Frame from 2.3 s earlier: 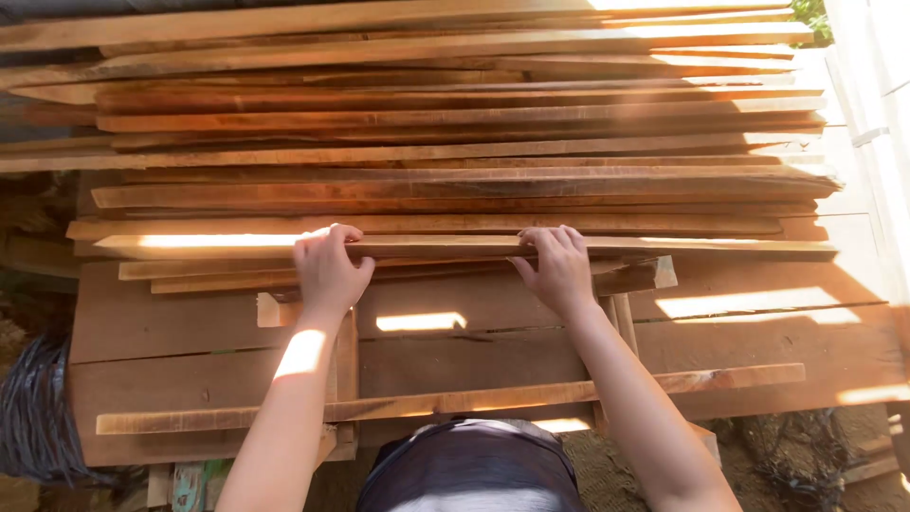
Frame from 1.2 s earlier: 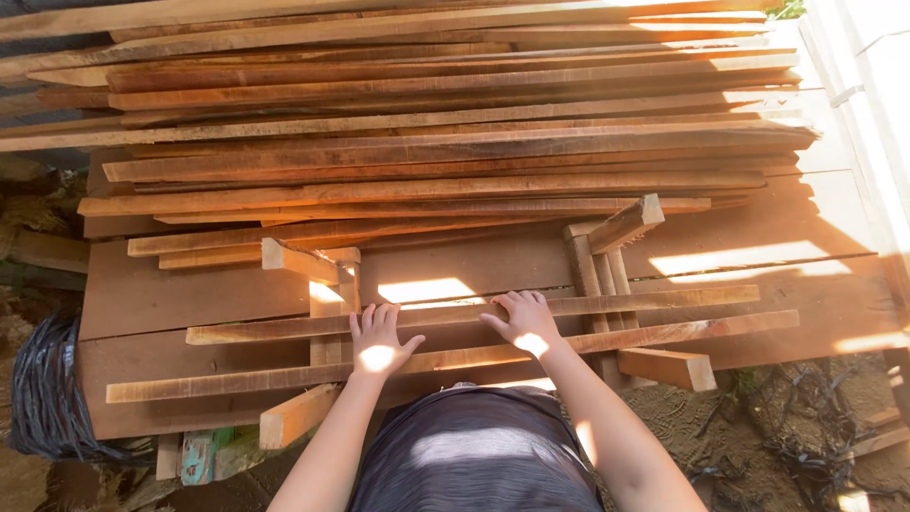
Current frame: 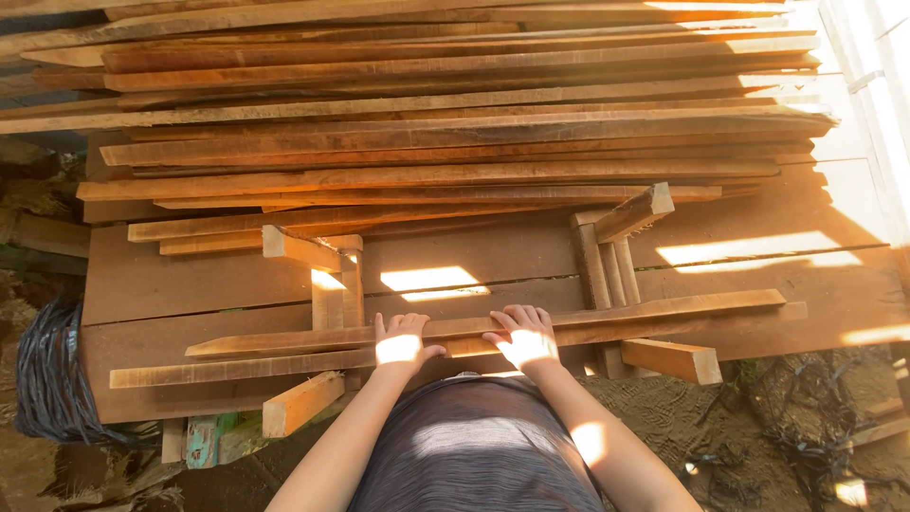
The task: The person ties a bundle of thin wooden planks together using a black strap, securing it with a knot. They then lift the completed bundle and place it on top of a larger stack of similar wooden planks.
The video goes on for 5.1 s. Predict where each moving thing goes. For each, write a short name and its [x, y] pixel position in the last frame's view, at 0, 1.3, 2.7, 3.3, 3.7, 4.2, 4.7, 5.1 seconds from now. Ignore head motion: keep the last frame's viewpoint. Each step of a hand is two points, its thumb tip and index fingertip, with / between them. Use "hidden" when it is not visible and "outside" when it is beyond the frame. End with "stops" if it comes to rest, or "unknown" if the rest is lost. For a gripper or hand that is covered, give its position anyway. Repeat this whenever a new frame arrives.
thin light orange wooden plank: [427, 176] [427, 176] [434, 178] [465, 182] [457, 300] [446, 286] [455, 304] [459, 298]
left hand: [443, 351]/[427, 321] [445, 353]/[428, 330] [402, 197]/[392, 164] [388, 202]/[379, 166] [415, 317]/[397, 298] [429, 305]/[416, 280] [442, 333]/[441, 310] [448, 351]/[450, 338]
right hand: [485, 337]/[492, 315] [469, 346]/[500, 333] [502, 188]/[520, 143] [528, 181]/[538, 141] [538, 305]/[539, 276] [509, 283]/[517, 264] [487, 297]/[498, 283] [479, 312]/[487, 291]

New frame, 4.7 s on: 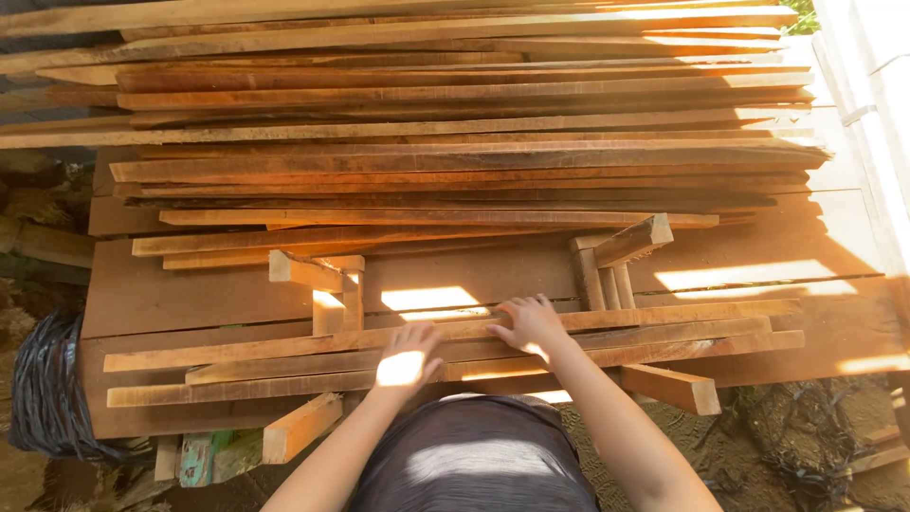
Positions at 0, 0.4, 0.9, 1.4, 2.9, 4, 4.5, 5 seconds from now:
thin light orange wooden plank: [455, 330] [459, 325] [458, 332] [458, 334] [473, 324] stops
thin wooden plank with slanted end: [466, 161] [466, 161] [466, 161] [466, 161] [466, 161] [484, 163] [489, 165] [484, 285]
left hand: [440, 360]/[440, 337] [446, 379]/[448, 365] [445, 377]/[448, 362] [446, 379]/[449, 360] [430, 222]/[407, 221] [422, 193]/[405, 153] [398, 188]/[394, 161] [422, 289]/[397, 290]
right hand: [487, 327]/[499, 311] [478, 340]/[488, 320] [467, 337]/[479, 324] [465, 339]/[482, 329] [492, 244]/[504, 224] [521, 182]/[535, 149] [547, 175]/[552, 145] [521, 294]/[535, 277]

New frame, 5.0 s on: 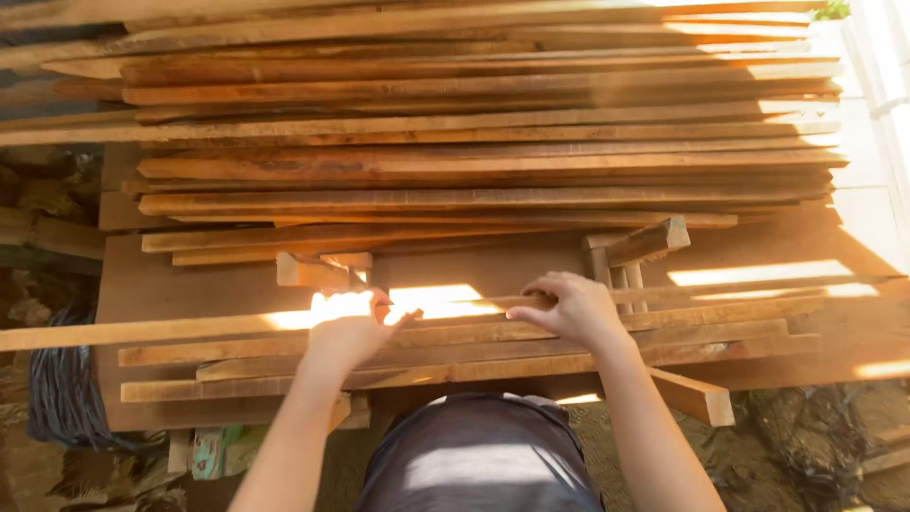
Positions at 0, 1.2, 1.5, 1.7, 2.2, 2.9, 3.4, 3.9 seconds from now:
thin wooden plank with slanted end: [476, 306] [487, 316] stops
left hand: [413, 313]/[389, 311] [434, 368]/[428, 343] [434, 368]/[432, 347] [435, 368]/[433, 348] [434, 364]/[434, 344] [431, 364]/[431, 346] stops
right hand: [513, 315]/[528, 297] [497, 326]/[505, 309] [485, 331]/[490, 308] [478, 326]/[490, 312] [448, 326]/[477, 320] [443, 328]/[472, 321] [445, 332]/[474, 315] [447, 336]/[481, 317]

